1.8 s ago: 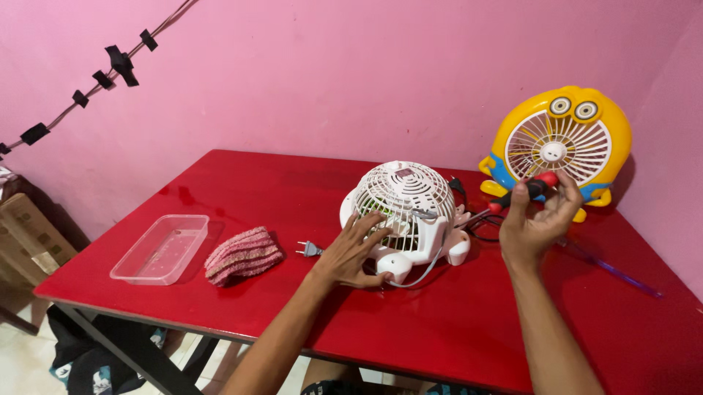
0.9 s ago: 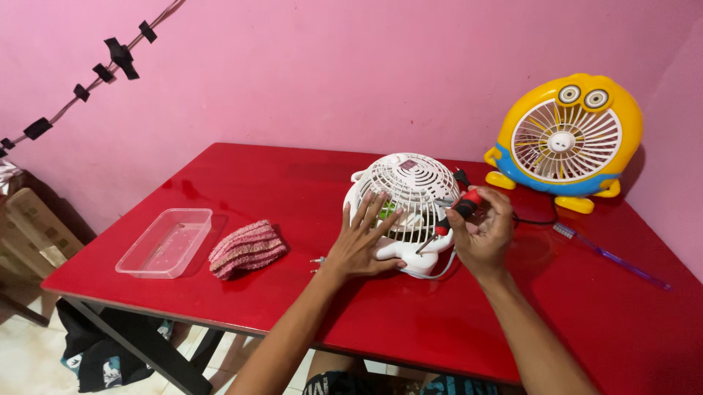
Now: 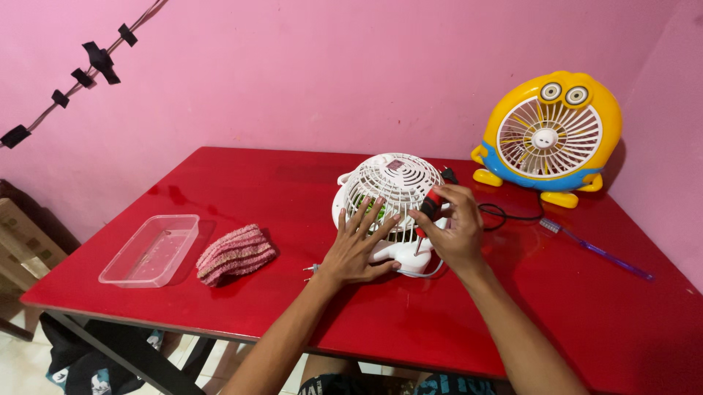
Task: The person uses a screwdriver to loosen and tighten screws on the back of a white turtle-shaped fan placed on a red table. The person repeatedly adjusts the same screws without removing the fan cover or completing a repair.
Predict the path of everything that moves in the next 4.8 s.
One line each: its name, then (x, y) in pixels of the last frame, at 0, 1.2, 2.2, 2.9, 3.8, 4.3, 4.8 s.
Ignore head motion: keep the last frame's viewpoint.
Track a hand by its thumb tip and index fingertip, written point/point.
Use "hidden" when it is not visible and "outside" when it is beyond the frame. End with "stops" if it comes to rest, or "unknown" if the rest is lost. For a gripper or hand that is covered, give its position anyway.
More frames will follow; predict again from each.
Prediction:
right hand: (411, 212)/(436, 188) (416, 205)/(439, 188) (428, 202)/(424, 179) (416, 206)/(436, 184) (421, 201)/(438, 171) (421, 200)/(428, 178) (415, 204)/(436, 177)

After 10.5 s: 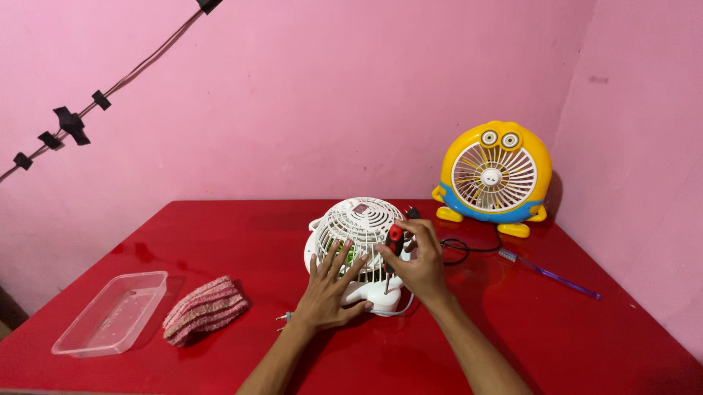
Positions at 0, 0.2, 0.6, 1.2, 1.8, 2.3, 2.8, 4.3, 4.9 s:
red and black screwdriver: (392, 255) (389, 256) (392, 256) (392, 255) (393, 257) (392, 257) (395, 256) (389, 256) (376, 256)
left hand: (370, 307)/(365, 258) (369, 307)/(364, 258) (369, 309)/(364, 258) (370, 309)/(364, 259) (369, 311)/(364, 262) (335, 282)/(331, 245) (336, 293)/(320, 244) (367, 302)/(354, 252) (366, 305)/(355, 255)
right hand: (378, 247)/(397, 222) (388, 247)/(393, 221) (379, 251)/(398, 226) (381, 250)/(392, 223) (382, 248)/(398, 226) (397, 247)/(395, 220) (397, 246)/(400, 220) (390, 248)/(402, 225) (375, 252)/(379, 224)

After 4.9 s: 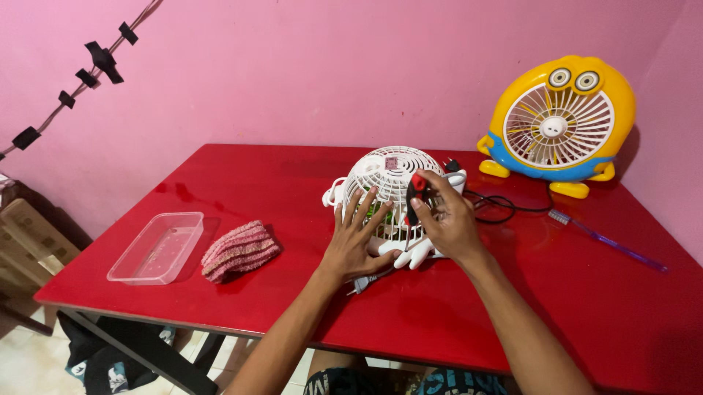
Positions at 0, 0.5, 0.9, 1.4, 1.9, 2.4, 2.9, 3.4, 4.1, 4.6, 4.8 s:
left hand: (398, 254)/(389, 203) (397, 256)/(390, 203) (396, 257)/(389, 204) (395, 264)/(390, 204) (397, 276)/(389, 205) stops
right hand: (413, 201)/(419, 170) (406, 207)/(415, 179) (407, 202)/(421, 180) (406, 203)/(424, 183) (406, 206)/(422, 182) (405, 204)/(423, 182) (412, 200)/(423, 178) (403, 186)/(418, 178) (407, 201)/(419, 176) stops

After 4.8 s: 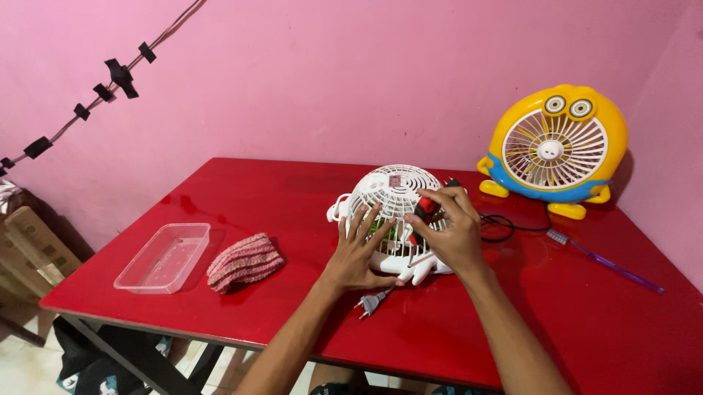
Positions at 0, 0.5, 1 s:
right hand: (408, 217)/(420, 192) (411, 215)/(429, 198) (409, 219)/(430, 203)

